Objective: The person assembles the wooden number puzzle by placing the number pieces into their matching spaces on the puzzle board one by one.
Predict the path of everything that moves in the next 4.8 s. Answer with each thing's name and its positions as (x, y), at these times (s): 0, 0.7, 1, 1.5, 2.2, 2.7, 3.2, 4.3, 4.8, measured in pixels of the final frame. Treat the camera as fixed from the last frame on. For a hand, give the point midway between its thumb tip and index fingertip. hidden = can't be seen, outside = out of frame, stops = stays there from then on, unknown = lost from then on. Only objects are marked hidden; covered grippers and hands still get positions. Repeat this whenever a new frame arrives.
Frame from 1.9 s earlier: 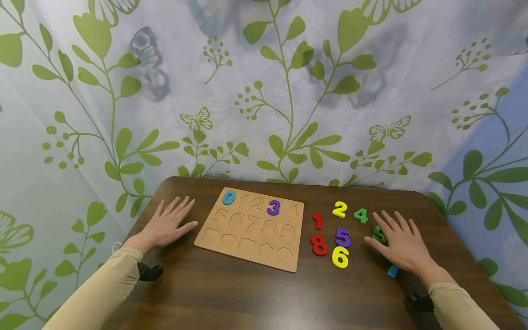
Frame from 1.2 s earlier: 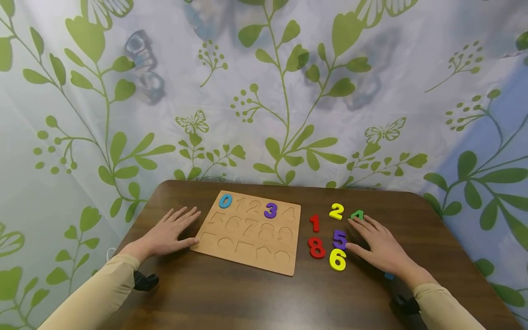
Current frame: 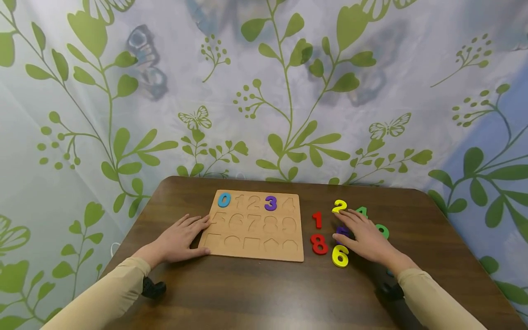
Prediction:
red number 1 piece: (318, 219) (318, 219) (318, 219) (317, 219) (317, 219) (317, 219) (317, 219) (310, 211) (275, 203)
right hand: (339, 226) (325, 221) (324, 220) (322, 220) (323, 220) (323, 220) (323, 221) (315, 212) (280, 205)

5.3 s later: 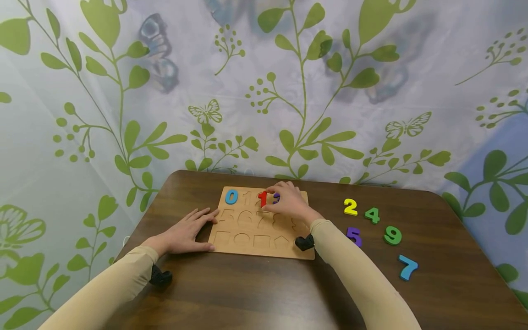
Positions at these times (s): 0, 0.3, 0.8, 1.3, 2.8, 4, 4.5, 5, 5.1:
red number 1 piece: (263, 199) (258, 197) (251, 198) stops
right hand: (267, 200) (262, 199) (254, 198) (252, 199) (250, 196) (340, 194) (363, 205) stops

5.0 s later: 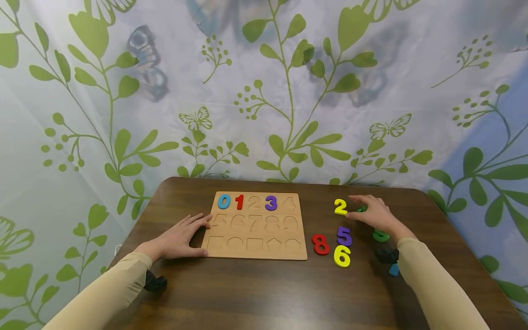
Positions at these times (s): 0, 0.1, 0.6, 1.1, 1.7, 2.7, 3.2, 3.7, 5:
yellow number 2 piece: (341, 206) (341, 206) (341, 206) (340, 206) (341, 206) (340, 206) (340, 206) (340, 206) (311, 195)
right hand: (353, 206) (352, 206) (349, 206) (346, 206) (346, 207) (346, 207) (346, 207) (346, 207) (316, 197)

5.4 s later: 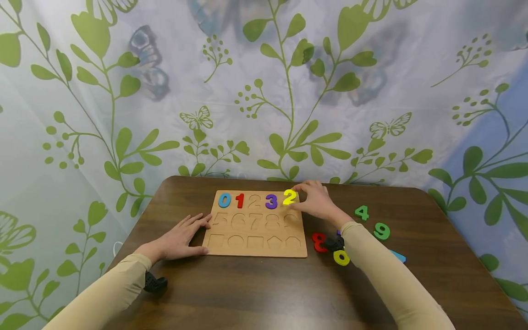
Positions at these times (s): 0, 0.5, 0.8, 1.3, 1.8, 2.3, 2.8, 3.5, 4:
yellow number 2 piece: (290, 197) (273, 198) (266, 198) (259, 197) (255, 199) stops
right hand: (295, 200) (277, 200) (270, 200) (263, 199) (259, 201) stops

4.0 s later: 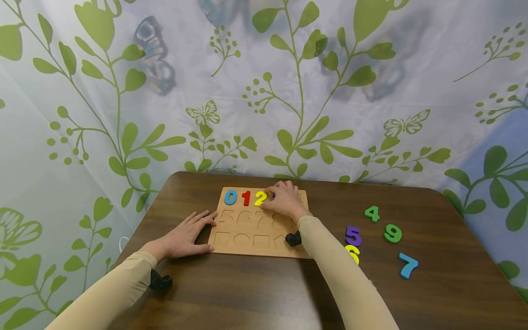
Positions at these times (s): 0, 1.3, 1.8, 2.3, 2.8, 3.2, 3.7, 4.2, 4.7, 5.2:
right hand: (265, 200) (326, 190) (349, 193) (377, 205) (382, 213) stops

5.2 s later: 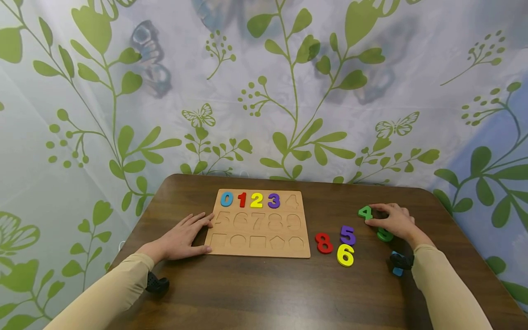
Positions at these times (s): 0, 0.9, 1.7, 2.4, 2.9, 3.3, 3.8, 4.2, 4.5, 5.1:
green number 4 piece: (365, 213) (365, 213) (366, 211) (341, 203) (324, 202) (318, 201) (311, 199) (306, 199) (301, 200) (297, 200)
right hand: (373, 214) (373, 214) (373, 212) (348, 205) (330, 204) (325, 204) (317, 202) (312, 202) (307, 202) (303, 201)

